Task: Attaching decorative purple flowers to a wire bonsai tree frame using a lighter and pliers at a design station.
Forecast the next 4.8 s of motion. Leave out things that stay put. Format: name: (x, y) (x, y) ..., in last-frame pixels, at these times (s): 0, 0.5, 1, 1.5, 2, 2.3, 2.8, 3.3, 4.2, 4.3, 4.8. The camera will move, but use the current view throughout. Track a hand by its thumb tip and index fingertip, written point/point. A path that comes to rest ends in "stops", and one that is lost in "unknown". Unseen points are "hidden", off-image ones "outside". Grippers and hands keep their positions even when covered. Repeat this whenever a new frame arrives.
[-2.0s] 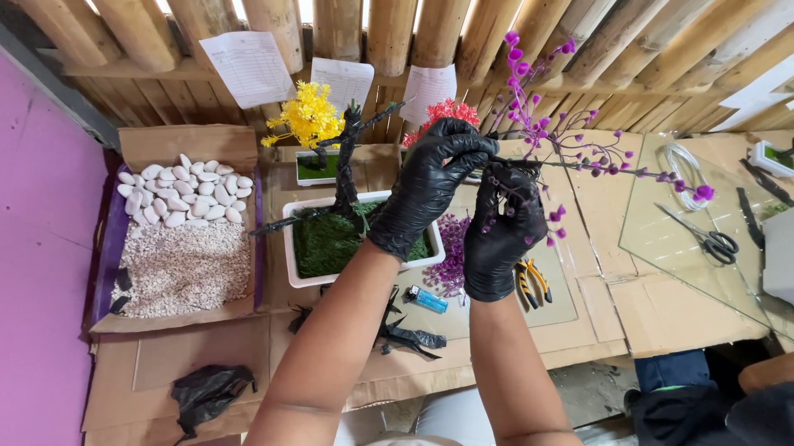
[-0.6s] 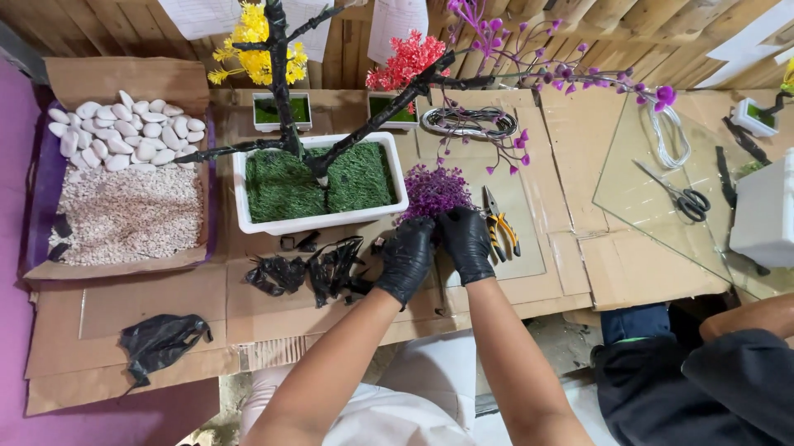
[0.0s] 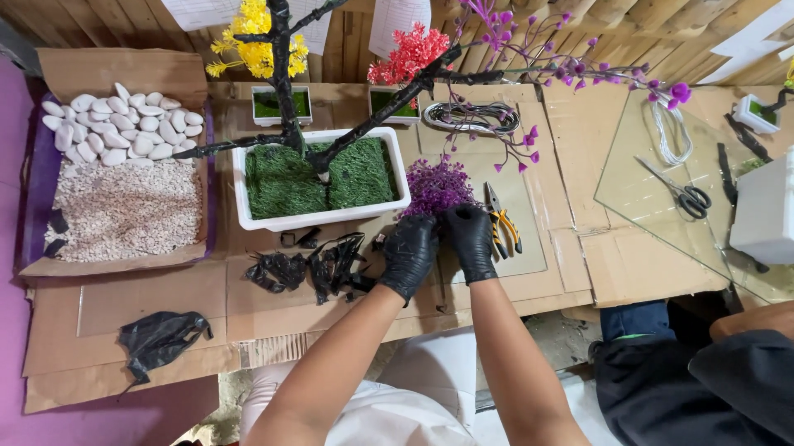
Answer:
purple flower sprig: hidden (480, 194) (492, 195) (525, 190) (520, 284) (554, 294) (599, 302) (514, 135) (523, 54) (526, 54) (539, 35)
left hand: (433, 236)/(434, 218) (446, 225)/(445, 206) (455, 210)/(451, 202) (466, 195)/(463, 185) (459, 238)/(465, 230) (473, 242)/(484, 232) (483, 234)/(496, 216) (426, 66)/(424, 50) (435, 50)/(433, 39) stops
right hand: (443, 206)/(449, 207) (466, 198)/(476, 198) (451, 209)/(459, 205) (487, 196)/(502, 188) (480, 251)/(497, 231) (526, 264)/(519, 246) (552, 245)/(567, 247) (503, 93)/(514, 91) (489, 67)/(506, 55) (487, 67)/(505, 53) (476, 66)/(494, 46)

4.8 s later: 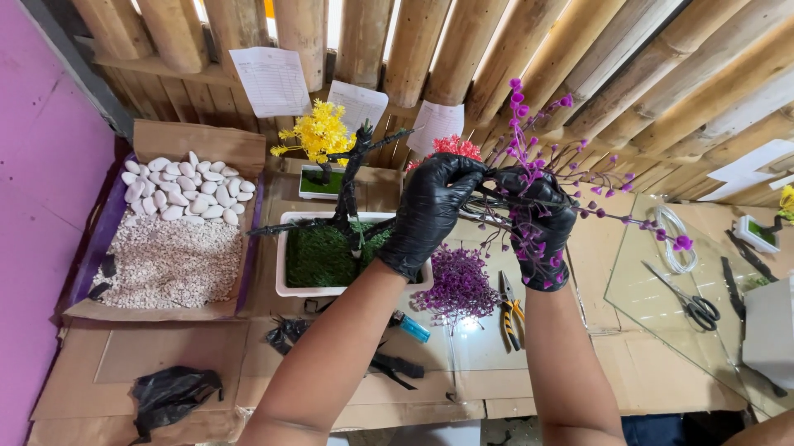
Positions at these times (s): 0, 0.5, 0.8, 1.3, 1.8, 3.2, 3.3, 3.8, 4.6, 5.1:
purple flower sprig: (573, 177) (577, 167) (577, 166) (575, 174) (582, 178) (589, 192) stops
left hand: (481, 172)/(484, 164) (482, 171)/(485, 166) (480, 172)/(485, 162) (479, 170)/(484, 164) (470, 183)/(478, 168) (522, 177)/(519, 157) (516, 164)/(511, 144) (492, 137)/(487, 118) (433, 215)/(425, 146) (353, 298)/(348, 281)
right hand: (512, 183)/(529, 171) (509, 189)/(527, 173) (508, 194)/(526, 175) (498, 188)/(518, 168) (506, 197)/(528, 177) (550, 188)/(546, 186) (551, 198)/(542, 185) (565, 255)/(566, 237) (551, 304)/(556, 285) (497, 336)/(504, 313)

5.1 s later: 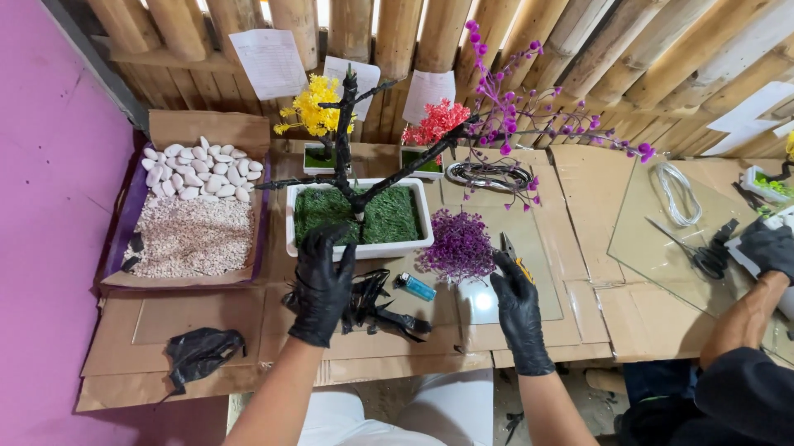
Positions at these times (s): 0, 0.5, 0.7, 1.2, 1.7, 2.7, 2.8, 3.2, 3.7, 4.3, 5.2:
purple flower sprig: hidden hidden hidden hidden hidden hidden hidden (476, 221) (493, 224) (478, 252) (411, 116)
left hand: (355, 243)/(349, 226) (355, 246)/(351, 242) (356, 253)/(351, 243) (352, 248)/(351, 243) (354, 249)/(351, 243) (436, 235)/(438, 228) (447, 228)/(449, 221) (469, 227)/(470, 204) (493, 216)/(496, 206) (469, 256)/(468, 246) (420, 147)/(419, 134)
right hand: (492, 272)/(498, 252) (445, 226)/(448, 217) (428, 224)/(429, 216) (422, 222)/(427, 217) (423, 222)/(427, 216) (473, 224)/(477, 207) (466, 218)/(467, 204) (472, 213)/(478, 192) (517, 213)/(521, 203) (486, 266)/(497, 252) (445, 246)/(441, 231)

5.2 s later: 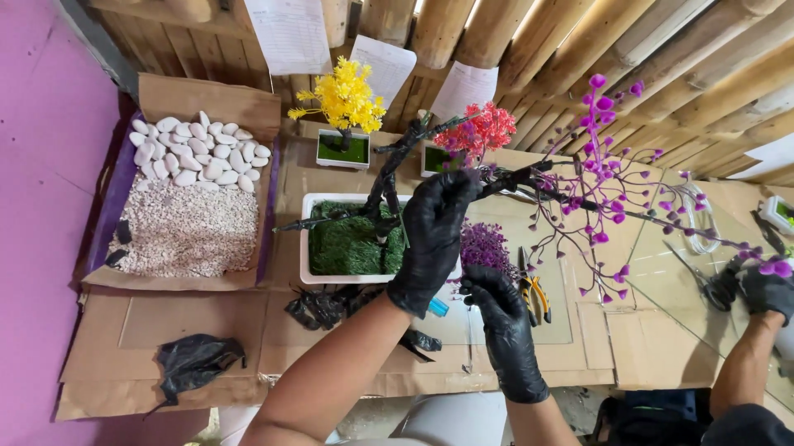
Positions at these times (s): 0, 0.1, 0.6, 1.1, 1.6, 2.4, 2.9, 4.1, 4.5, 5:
purple flower sprig: (469, 151) (471, 119) (531, 134) (529, 138) (531, 141) (537, 145) (535, 148) (534, 154) (529, 150) (528, 151)
left hand: (476, 190)/(475, 173) (482, 166)/(479, 150) (508, 159)/(513, 150) (508, 151)/(510, 152) (514, 153)/(515, 153) (517, 156)/(517, 153) (516, 161)/(518, 156) (513, 161)/(510, 156) (518, 158)/(513, 153) (479, 183)/(479, 176)
right hand: (478, 289)/(474, 270) (481, 288)/(476, 271) (481, 274)/(477, 259) (493, 234)/(501, 213) (490, 184)/(512, 171) (489, 179)/(510, 164) (493, 184)/(511, 179) (495, 181)/(515, 179) (493, 183)/(510, 179) (545, 233)/(548, 217)

